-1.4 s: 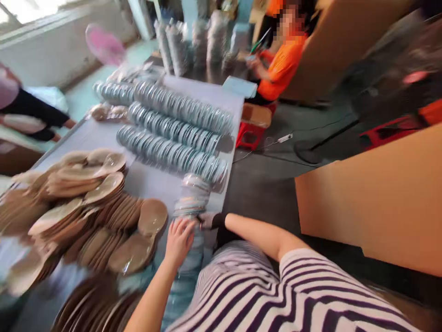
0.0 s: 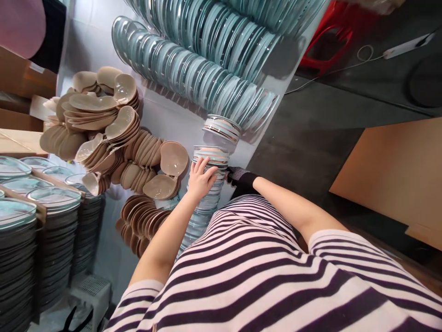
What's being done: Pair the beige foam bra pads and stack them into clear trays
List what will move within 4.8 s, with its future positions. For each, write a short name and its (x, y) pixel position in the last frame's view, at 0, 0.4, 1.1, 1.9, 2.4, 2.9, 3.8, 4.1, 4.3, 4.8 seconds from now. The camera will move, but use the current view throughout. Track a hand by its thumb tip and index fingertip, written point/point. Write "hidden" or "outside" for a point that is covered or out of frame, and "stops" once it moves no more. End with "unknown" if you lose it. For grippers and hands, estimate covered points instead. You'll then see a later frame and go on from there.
beige foam bra pad pair: (169, 172) (169, 172) (169, 172) (167, 171) (166, 186) (189, 233) (195, 233) (199, 238) (197, 232) (192, 239)
left hand: (215, 176)/(216, 169) (216, 177)/(215, 169) (215, 175)/(207, 158) (171, 178)/(168, 171) (156, 188)/(163, 189) (172, 230)/(182, 229) (181, 228)/(190, 232) (188, 231)/(196, 232) (182, 225)/(193, 222) (183, 236)/(187, 241)
right hand: (224, 176)/(224, 177) (223, 175)/(224, 176) (238, 165)/(242, 168) (168, 169)/(171, 168) (164, 178)/(168, 178) (179, 220)/(187, 217) (184, 220)/(191, 218) unknown

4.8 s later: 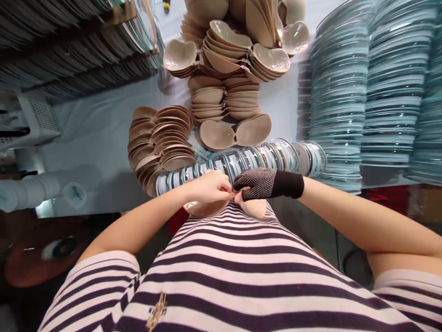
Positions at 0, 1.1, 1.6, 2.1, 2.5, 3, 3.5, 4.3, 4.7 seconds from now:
beige foam bra pad pair: (231, 206) (218, 174) (215, 183) (193, 185) (192, 167) (200, 184) (225, 167) (249, 157) (314, 173)
small white packet: hidden hidden hidden hidden (180, 141) (199, 168) (246, 152) (256, 163) hidden
left hand: (232, 198)/(227, 203) (216, 155)/(222, 159) (215, 184)/(216, 179) (190, 180)/(191, 172) (188, 167)/(192, 159) (196, 179)/(201, 171) (222, 164)/(223, 158) (253, 166)/(248, 158) (265, 170)/(271, 165)
right hand: (236, 192)/(234, 192) (225, 171)/(221, 159) unknown

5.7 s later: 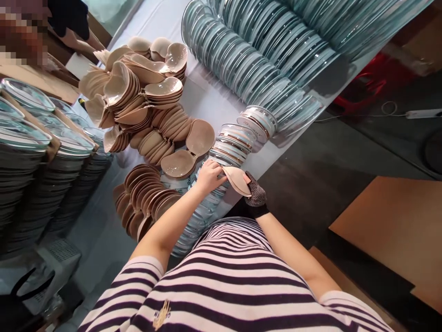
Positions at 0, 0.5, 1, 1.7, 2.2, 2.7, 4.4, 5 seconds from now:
beige foam bra pad pair: (238, 181) (234, 175) (229, 172) (226, 167) hidden hidden hidden hidden
beige foam bra pad pair: (190, 152) (190, 152) (190, 152) (190, 152) (190, 152) (190, 152) (189, 150) (210, 158)
left hand: (225, 175)/(222, 176) (224, 176)/(224, 176) (228, 181)/(228, 180) (229, 179)/(232, 177) (167, 206)/(171, 203) (155, 212)/(154, 207) (189, 153)/(191, 155) unknown
right hand: (244, 187)/(242, 174) (242, 181)/(241, 177) (232, 174)/(232, 171) (238, 176)/(233, 177) (187, 174)/(186, 175) (159, 179)/(162, 178) (188, 145)/(194, 145) (170, 159)/(171, 166)

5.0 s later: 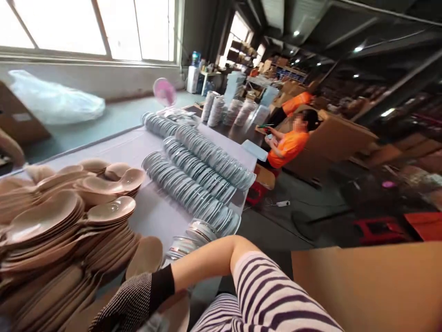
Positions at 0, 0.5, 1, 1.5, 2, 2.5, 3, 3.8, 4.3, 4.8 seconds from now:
beige foam bra pad pair: (162, 315) outside outside outside outside outside outside outside outside outside

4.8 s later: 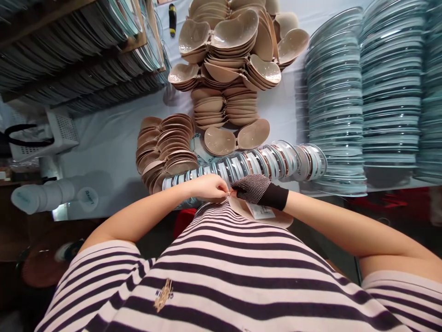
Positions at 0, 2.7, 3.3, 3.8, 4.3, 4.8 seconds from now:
beige foam bra pad pair: (236, 207) (238, 171) (229, 156) (284, 161) (254, 205) (244, 196)
small white packet: (262, 211) (230, 173) (229, 165) hidden hidden hidden
left hand: (225, 195)/(226, 201) (215, 159)/(223, 156) (226, 160)/(212, 149) (236, 169)/(241, 168) (232, 184)/(242, 178) (236, 185)/(235, 181)

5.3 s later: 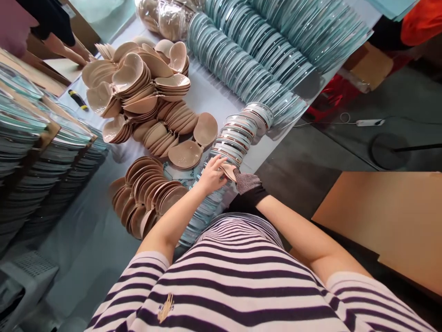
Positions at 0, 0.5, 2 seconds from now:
left hand: (225, 179)/(227, 178) (226, 177)/(225, 177) (167, 206)/(159, 198)
right hand: (234, 177)/(233, 167) (230, 171)/(229, 165) (203, 168)/(205, 168)

